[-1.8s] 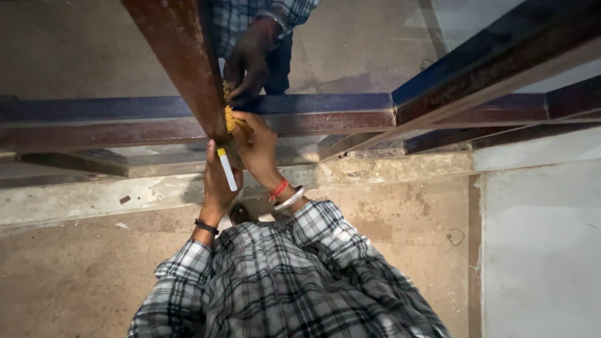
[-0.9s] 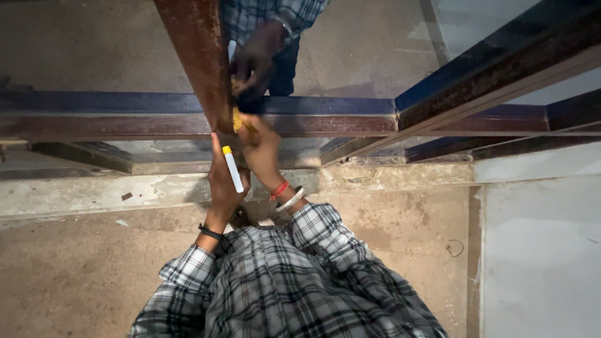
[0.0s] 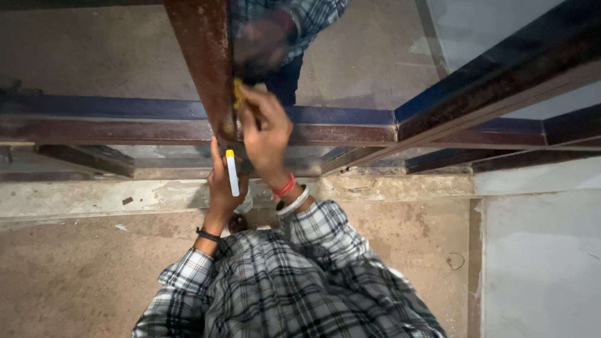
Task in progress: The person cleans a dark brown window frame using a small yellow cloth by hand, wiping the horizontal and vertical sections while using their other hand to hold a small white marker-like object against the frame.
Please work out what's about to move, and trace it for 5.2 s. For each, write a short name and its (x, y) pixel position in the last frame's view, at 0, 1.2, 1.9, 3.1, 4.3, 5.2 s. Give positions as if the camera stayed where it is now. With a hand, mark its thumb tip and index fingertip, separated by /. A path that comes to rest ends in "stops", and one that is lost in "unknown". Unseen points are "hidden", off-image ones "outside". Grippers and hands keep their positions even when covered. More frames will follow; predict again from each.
small yellow cloth: (239, 95) (245, 125) (270, 38) (241, 76) (244, 127) (240, 100)
right hand: (243, 105)/(244, 89) (242, 126)/(242, 115) (248, 24)/(256, 27) (243, 89)/(244, 73) (241, 131)/(241, 123) (243, 110)/(242, 93)

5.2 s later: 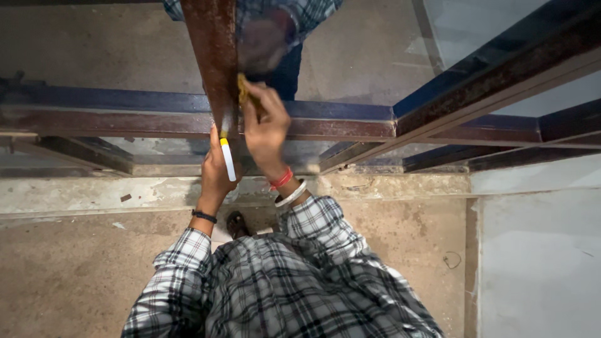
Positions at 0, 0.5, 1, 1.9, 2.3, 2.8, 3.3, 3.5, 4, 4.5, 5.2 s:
small yellow cloth: (243, 90) (245, 99) (244, 97) (244, 79) (245, 122) (240, 80) (243, 123) (241, 86) (240, 90) (241, 79) (238, 76)
spray bottle with white head and yellow nozzle: (228, 161) (227, 160) (227, 159) (228, 160) (224, 161) (224, 162) (223, 163) (225, 160) (225, 161) (221, 162) (264, 289)
left hand: (234, 160)/(209, 125) (234, 158)/(210, 123) (234, 158)/(209, 123) (234, 162)/(207, 124) (230, 164)/(207, 125) (228, 161)/(207, 124) (229, 161)/(206, 126) (231, 161)/(207, 125) (231, 164)/(206, 125) (229, 165)/(209, 127) (258, 302)/(327, 313)
right hand: (246, 101)/(245, 83) (247, 107)/(246, 93) (244, 102)/(245, 88) (248, 89)/(247, 71) (242, 122)/(241, 115) (246, 94)/(244, 75) (240, 123)/(241, 115) (246, 99)/(246, 80) (243, 101)/(242, 84) (247, 94)/(246, 75) (244, 92)/(242, 72)

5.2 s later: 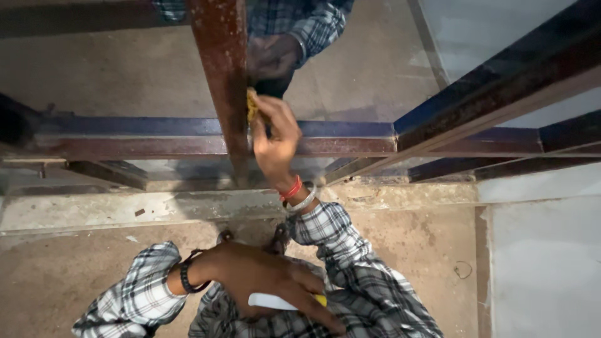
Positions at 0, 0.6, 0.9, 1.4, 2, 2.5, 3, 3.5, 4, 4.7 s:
small yellow cloth: (252, 105) (255, 122) (254, 122) (253, 98) (252, 116) (252, 140) (257, 61) (255, 138) (257, 50) (252, 116)
spray bottle with white head and yellow nozzle: (277, 301) (272, 294) (262, 290) (251, 276) (173, 299) (226, 200) (233, 189) (235, 182) stops
left hand: (271, 314)/(335, 324) (257, 309)/(322, 303) (246, 301)/(320, 303) (253, 284)/(315, 292) (205, 283)/(230, 273) (232, 202)/(217, 154) (238, 193)/(223, 149) (244, 184)/(222, 145) (237, 181)/(221, 142) (235, 184)/(221, 142)
right hand: (257, 119)/(255, 102) (256, 128)/(255, 116) (255, 129)/(254, 118) (259, 114)/(259, 95) (258, 123)/(257, 108) (253, 145)/(254, 135) (257, 76)/(262, 51) (255, 137)/(254, 129) (259, 75)/(264, 50) (256, 126)/(255, 111)

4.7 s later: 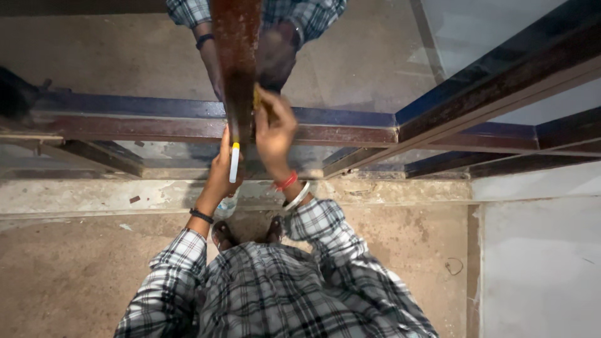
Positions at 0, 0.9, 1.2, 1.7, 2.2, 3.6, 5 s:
small yellow cloth: (257, 98) (258, 98) (259, 78) (257, 92) (228, 101) (229, 63) (218, 40)
spray bottle with white head and yellow nozzle: (234, 166) (234, 167) (234, 166) (233, 165) (233, 165) (208, 222) (179, 301)
left hand: (237, 170)/(223, 126) (237, 169)/(223, 125) (238, 169)/(223, 126) (239, 172)/(221, 127) (237, 173)/(224, 128) (221, 230)/(235, 187) (203, 268)/(225, 247)
right hand: (261, 108)/(261, 92) (261, 105)/(261, 90) (261, 89)/(265, 73) (262, 102)/(262, 85) (243, 116)/(233, 102) (240, 80)/(236, 68) (232, 56)/(226, 40)

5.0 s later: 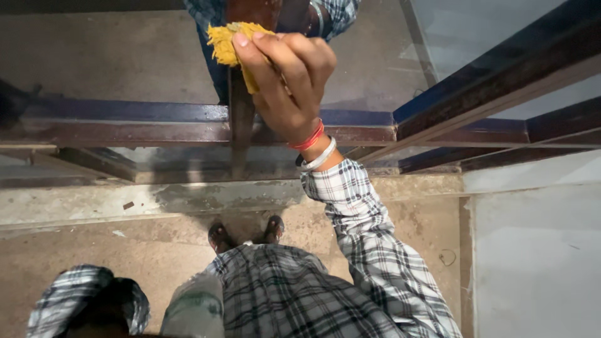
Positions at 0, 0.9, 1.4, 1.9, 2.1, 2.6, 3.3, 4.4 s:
small yellow cloth: (231, 44) (237, 25) (239, 120) (239, 71) (235, 106) (234, 51) (234, 106) (234, 111)
spray bottle with white head and yellow nozzle: (194, 310) (213, 177) (213, 172) stops
left hand: (217, 274)/(237, 252) (222, 178)/(209, 132) (216, 175)/(211, 133) (218, 170)/(212, 135) (218, 174)/(209, 137) (218, 169)/(208, 133) stops
right hand: (244, 60)/(241, 45) (273, 43)/(259, 22) (248, 120)/(241, 116) (258, 84)/(249, 67) (254, 113)/(243, 101) (253, 56)/(248, 47) (244, 109)/(239, 101) (249, 122)/(244, 113)

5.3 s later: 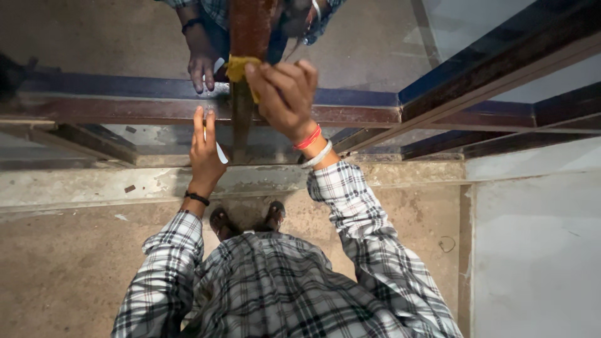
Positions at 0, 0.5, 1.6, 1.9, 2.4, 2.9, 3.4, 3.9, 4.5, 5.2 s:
small yellow cloth: (240, 69) (238, 124) (237, 85) (237, 3) (234, 99) outside (235, 96) outside (231, 74) (230, 79)
right hand: (254, 85)/(249, 74) (247, 134)/(240, 124) (245, 93)/(242, 83) (262, 20)/(250, 4) (246, 106)/(239, 95) (261, 14)/outside (247, 106)/(241, 92) (268, 18)/outside (246, 84)/(240, 70) (245, 89)/(240, 74)

